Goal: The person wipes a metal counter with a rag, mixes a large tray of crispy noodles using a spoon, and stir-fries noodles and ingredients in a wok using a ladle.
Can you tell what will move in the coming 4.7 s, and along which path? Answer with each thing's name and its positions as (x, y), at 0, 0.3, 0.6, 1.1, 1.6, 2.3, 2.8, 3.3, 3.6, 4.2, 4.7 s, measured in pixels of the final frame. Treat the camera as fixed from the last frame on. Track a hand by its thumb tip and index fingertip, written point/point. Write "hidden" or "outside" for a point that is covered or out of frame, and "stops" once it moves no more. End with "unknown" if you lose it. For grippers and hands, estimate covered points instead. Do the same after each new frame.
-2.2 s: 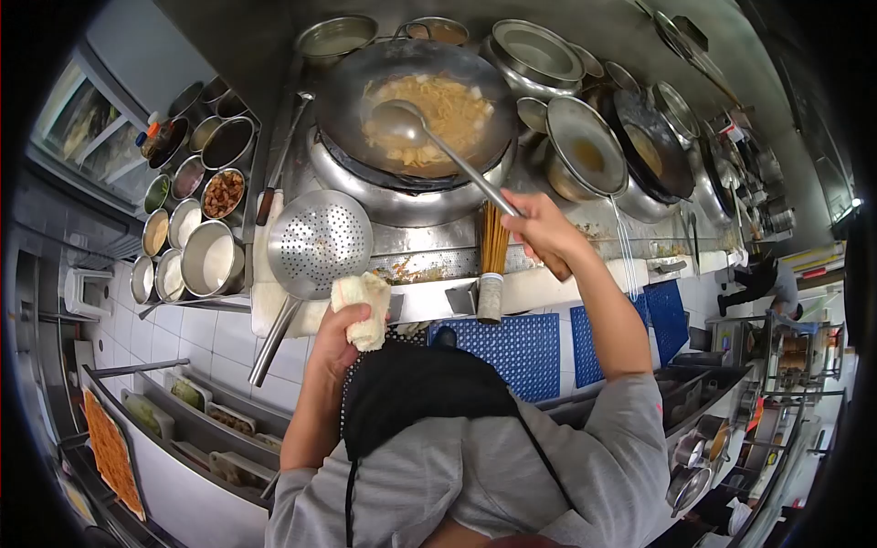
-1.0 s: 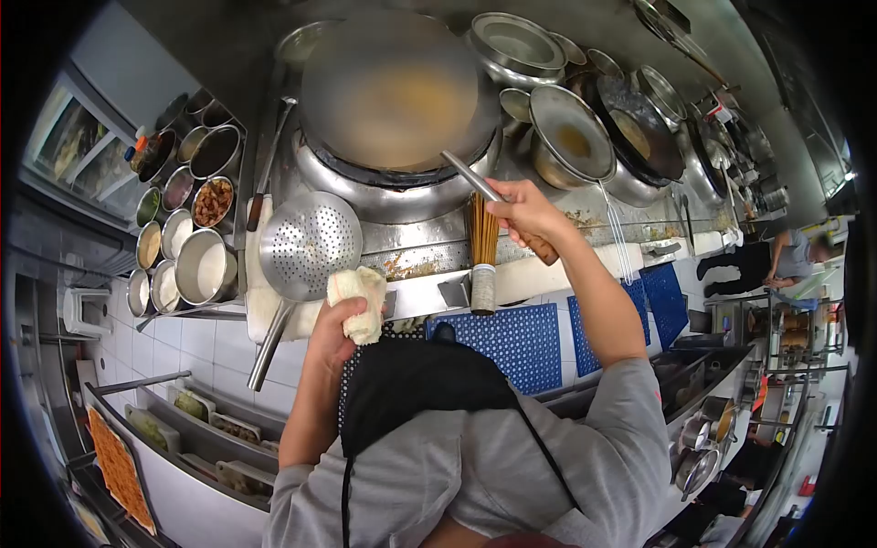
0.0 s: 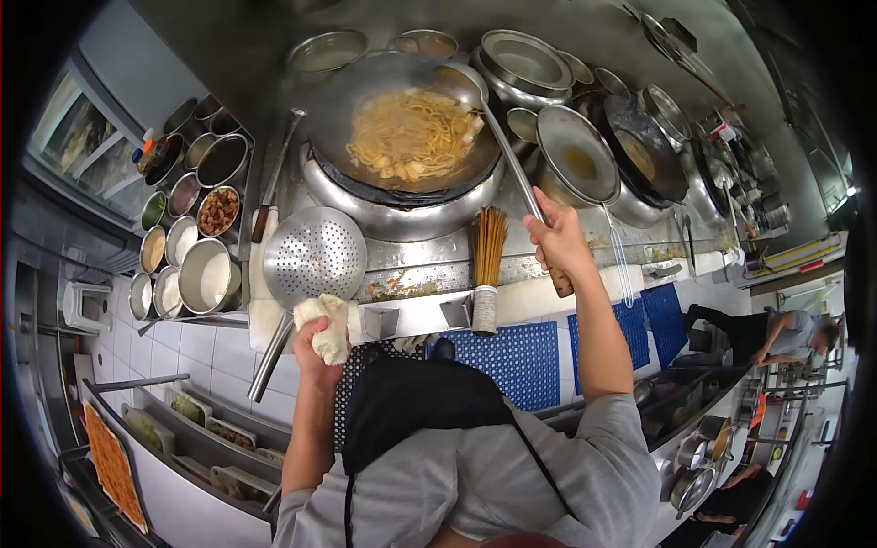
long steel ladle with wooden grip: (507, 151) (501, 157) (487, 145) (416, 141) (497, 159) (534, 181) (535, 188) (518, 162) (474, 179) (479, 222) (486, 214)
cream-colored rag: (325, 325) (348, 305) (343, 310) (349, 311) (395, 365) hidden hidden (395, 377) (398, 233) (414, 201) (410, 207)
left hand: (320, 319)/(331, 306) (345, 299)/(356, 291) (340, 304)/(353, 295) (349, 306)/(357, 293) (403, 368)/(407, 363) unknown
right hand: (528, 222)/(535, 194) (509, 217)/(521, 189) (499, 197)/(508, 171) (452, 182)/(446, 158) (525, 242)/(532, 209) (572, 286)/(575, 252) (570, 296)/(572, 259) (534, 236)/(537, 203) (496, 244)/(497, 216) (551, 309)/(541, 267) (545, 283)/(533, 241)

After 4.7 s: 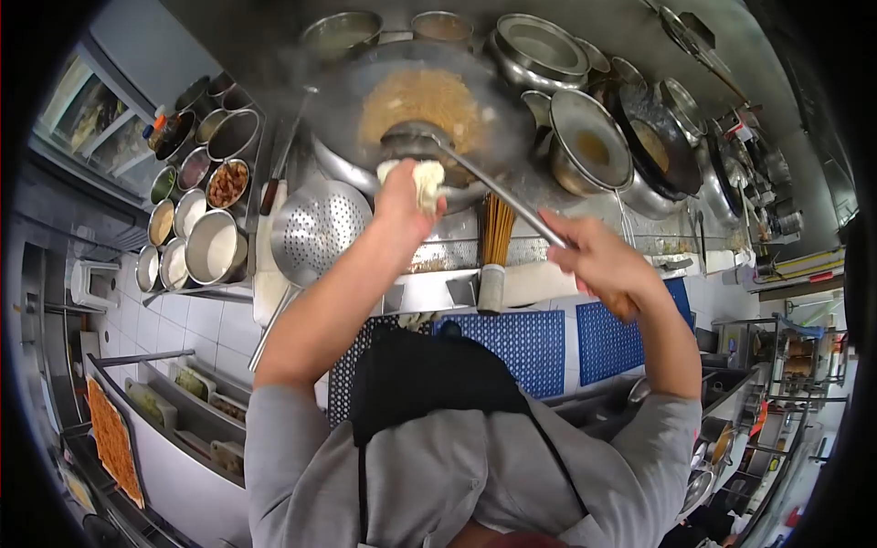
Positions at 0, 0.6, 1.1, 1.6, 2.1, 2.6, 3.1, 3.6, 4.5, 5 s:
long steel ladle with wooden grip: (493, 186) (502, 140) (512, 150) (484, 124) (428, 131) (487, 188) (522, 153) (469, 164) (512, 149) (481, 190)
right hand: (552, 259)/(541, 216) (522, 235)/(534, 193) (513, 221)/(525, 194) (490, 172)/(502, 144) (485, 178)/(471, 148) (550, 271)/(542, 227) (570, 217)/(560, 174) (520, 226)/(511, 190) (540, 204)/(541, 166) (533, 252)/(519, 216)

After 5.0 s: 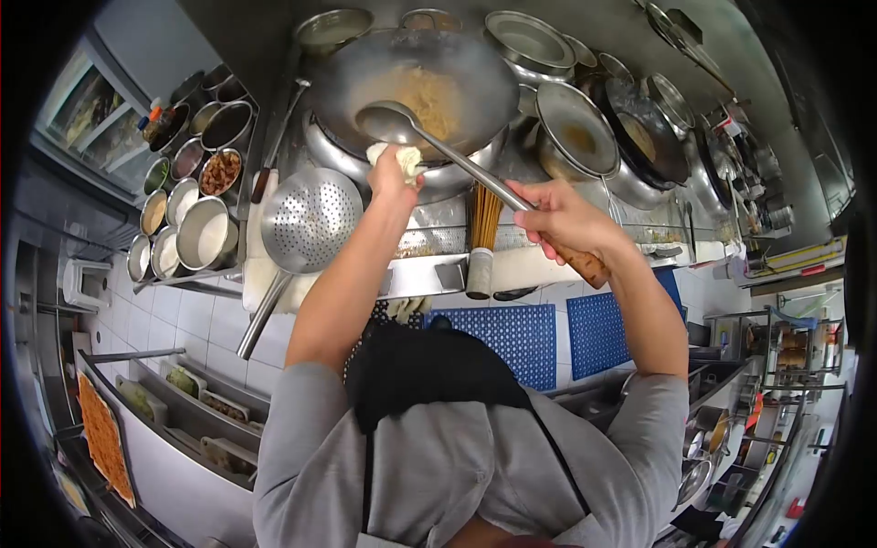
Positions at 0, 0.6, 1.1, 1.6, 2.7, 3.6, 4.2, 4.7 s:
long steel ladle with wooden grip: (466, 164) (509, 141) (460, 162) (463, 173) (507, 144) (475, 190) (522, 164) (480, 169)
cream-colored rag: (400, 160) (405, 159) (407, 152) (408, 157) (419, 167) (406, 157) (415, 161) (418, 160)
left hand: (397, 145)/(403, 148) (404, 148)/(409, 149) (406, 140)/(408, 143) (404, 139)/(420, 152) (414, 147)/(421, 149) stops
right hand: (518, 222)/(504, 191) (552, 200)/(543, 165) (463, 235)/(480, 199) (458, 245)/(470, 212) (547, 206)/(546, 166) (481, 273)/(487, 240) (516, 250)/(525, 214) (531, 239)/(515, 204)

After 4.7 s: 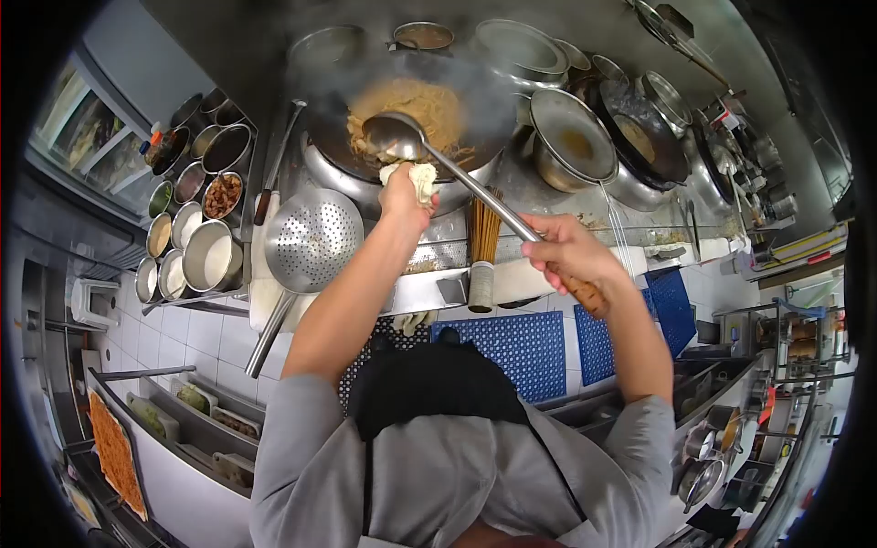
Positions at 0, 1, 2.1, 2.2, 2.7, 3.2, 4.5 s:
long steel ladle with wooden grip: (473, 186) (459, 152) (492, 148) (475, 152) (473, 165) (491, 155) (489, 165)
right hand: (526, 253)/(510, 219) (504, 201)/(494, 184) (530, 200)/(526, 168) (514, 211)/(512, 185) (508, 212)/(501, 183) (533, 213)/(529, 177) (530, 219)/(525, 180)

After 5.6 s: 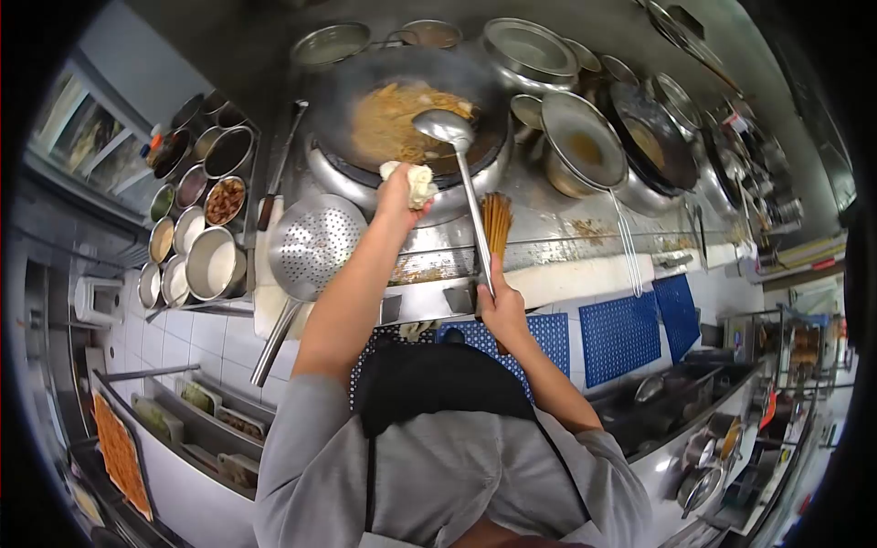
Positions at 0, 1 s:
long steel ladle with wooden grip: (473, 205) (478, 187)
right hand: (481, 289)/(497, 254) (538, 242)/(523, 213)

